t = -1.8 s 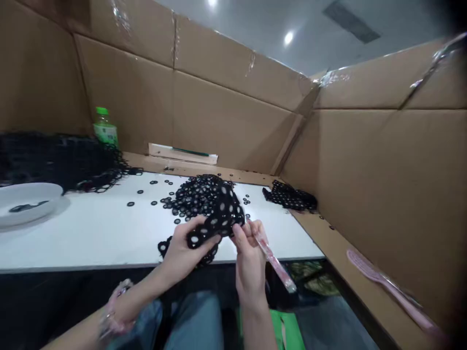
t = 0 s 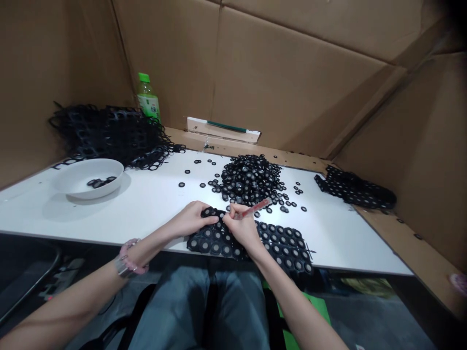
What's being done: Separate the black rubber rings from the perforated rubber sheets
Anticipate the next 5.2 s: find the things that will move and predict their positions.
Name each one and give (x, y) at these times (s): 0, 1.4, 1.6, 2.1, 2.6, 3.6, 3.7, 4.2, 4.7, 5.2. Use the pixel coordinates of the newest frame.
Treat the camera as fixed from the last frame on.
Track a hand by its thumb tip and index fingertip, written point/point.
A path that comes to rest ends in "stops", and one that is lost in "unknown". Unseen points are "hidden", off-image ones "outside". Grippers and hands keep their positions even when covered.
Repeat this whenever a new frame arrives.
slim pink hand tool: (252, 209) (244, 206) (236, 207) (247, 208) (240, 209) (244, 211) (241, 213) (237, 216) (251, 218) (258, 225)
left hand: (218, 218)/(208, 223) (211, 226)/(195, 227) (211, 225)/(195, 227) (200, 226)/(186, 232) (201, 225)/(187, 231) (197, 240)/(195, 230) (197, 239)/(194, 231) (197, 240)/(195, 230) (202, 236)/(202, 224) (208, 242)/(192, 243)
right hand: (228, 216)/(237, 222) (218, 214)/(226, 220) (216, 217)/(223, 223) (220, 208)/(228, 216) (211, 213)/(220, 219) (213, 215)/(222, 223) (211, 221)/(220, 227) (208, 225)/(216, 232) (220, 216)/(230, 225) (223, 220)/(234, 232)

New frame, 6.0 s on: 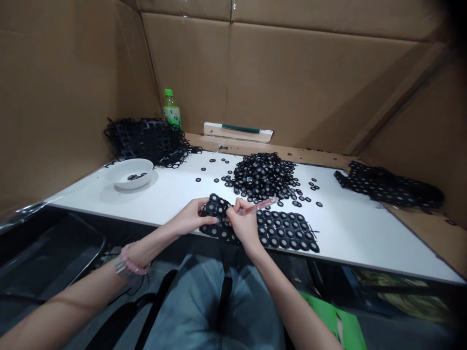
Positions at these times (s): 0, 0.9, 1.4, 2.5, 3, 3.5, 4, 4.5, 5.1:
slim pink hand tool: (259, 206) (273, 212) (269, 208) (279, 209) (275, 210) (271, 210) (289, 211) (288, 213) (276, 213)
left hand: (221, 221)/(221, 210) (230, 223)/(228, 216) (229, 223)/(219, 227) (228, 216)/(230, 217) (237, 221)/(236, 200) (237, 220)/(234, 201) (236, 217)/(235, 199) (247, 220)/(239, 193) (247, 220)/(240, 199)
right hand: (230, 209)/(238, 216) (243, 206)/(252, 217) (240, 210)/(248, 218) (248, 208)/(258, 215) (247, 212)/(255, 220) (245, 213)/(253, 221) (259, 206)/(268, 216) (258, 210)/(268, 220) (252, 215)/(261, 223)

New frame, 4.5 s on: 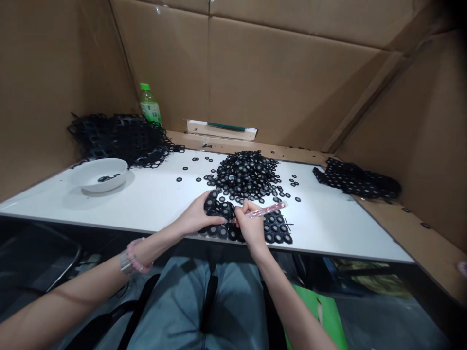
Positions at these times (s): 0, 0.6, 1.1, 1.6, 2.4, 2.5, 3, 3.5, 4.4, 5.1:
black perforated rubber sheet: (237, 224) (240, 225) (232, 222) (233, 224) (230, 230) (230, 230) (227, 232) (227, 230) stops
slim pink hand tool: (266, 210) (254, 210) (267, 208) (271, 209) (269, 210) (269, 209) (266, 212) (280, 208) (279, 212) (287, 208)
left hand: (226, 219)/(220, 192) (226, 219)/(220, 198) (210, 220)/(206, 200) (233, 222)/(225, 207) (231, 228)/(223, 215) (231, 229)/(222, 217) (232, 229)/(225, 224) (232, 225)/(227, 220) (240, 226)/(236, 219) (242, 219)/(237, 215)
right hand: (237, 209)/(246, 217) (232, 213)/(240, 221) (240, 209)/(250, 216) (242, 206)/(253, 215) (242, 210)/(251, 218) (241, 212)/(250, 220) (239, 215)/(249, 223) (248, 205)/(258, 217) (250, 213)/(259, 222) (258, 200)/(262, 214)

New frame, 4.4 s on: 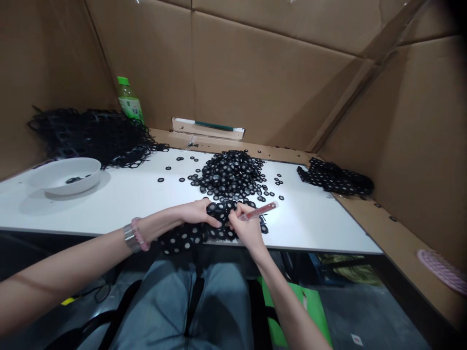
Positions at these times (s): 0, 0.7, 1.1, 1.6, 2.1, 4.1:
slim pink hand tool: (260, 211) (267, 206) (269, 210) (263, 213) (275, 208) (279, 208)
left hand: (221, 226)/(218, 219) (223, 219)/(219, 215) (232, 225)/(221, 220) (231, 225)/(222, 221) (232, 223)/(224, 214) (244, 212)/(235, 211)
right hand: (231, 212)/(240, 221) (239, 199)/(243, 213) (240, 211)/(250, 217) (237, 214)/(245, 221) (248, 209)/(257, 216) (253, 209)/(262, 215)

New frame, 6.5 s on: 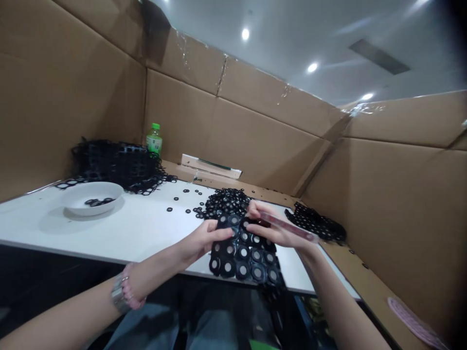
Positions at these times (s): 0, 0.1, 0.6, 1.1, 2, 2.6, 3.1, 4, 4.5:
black perforated rubber sheet: (247, 258) (231, 260) (194, 263) (193, 262) (194, 261) stops
slim pink hand tool: (286, 227) (259, 228) (212, 229) (204, 226) (198, 226) (201, 225) (192, 225) (200, 223) (193, 219)
left hand: (235, 232)/(236, 237) (224, 239)/(219, 242) (172, 238)/(159, 242) (167, 236)/(155, 240) (166, 235)/(162, 241) (154, 238)/(145, 245) (156, 237)/(142, 246) (162, 230)/(154, 237) (160, 230)/(151, 238)
right hand: (249, 226)/(258, 222) (231, 233)/(240, 230) (202, 209)/(194, 213) (176, 230)/(184, 233) (172, 231)/(177, 235) (174, 229)/(181, 232) (166, 230)/(172, 232) (175, 222)/(181, 226) (170, 225)/(174, 227)

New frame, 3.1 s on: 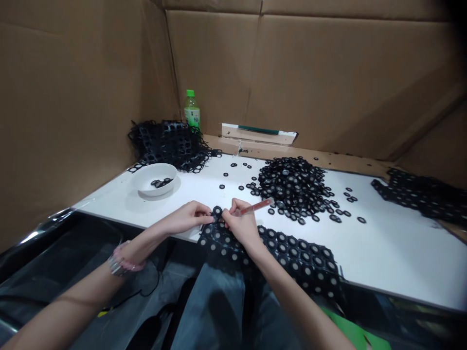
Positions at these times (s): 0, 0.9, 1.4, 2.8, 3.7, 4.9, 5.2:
slim pink hand tool: (255, 207) (265, 205) (254, 200) (265, 206) (276, 209) (288, 215) (282, 214)
left hand: (218, 220)/(206, 227) (222, 212)/(215, 218) (220, 212)/(212, 219) (228, 217)/(223, 221) (238, 221)/(232, 227) (249, 224)/(238, 231) (247, 223)/(238, 230)
right hand: (226, 212)/(234, 216) (234, 204)/(242, 208) (229, 206)/(234, 209) (237, 209)/(245, 214) (247, 213)/(255, 218) (257, 216)/(266, 223) (253, 218)/(262, 224)

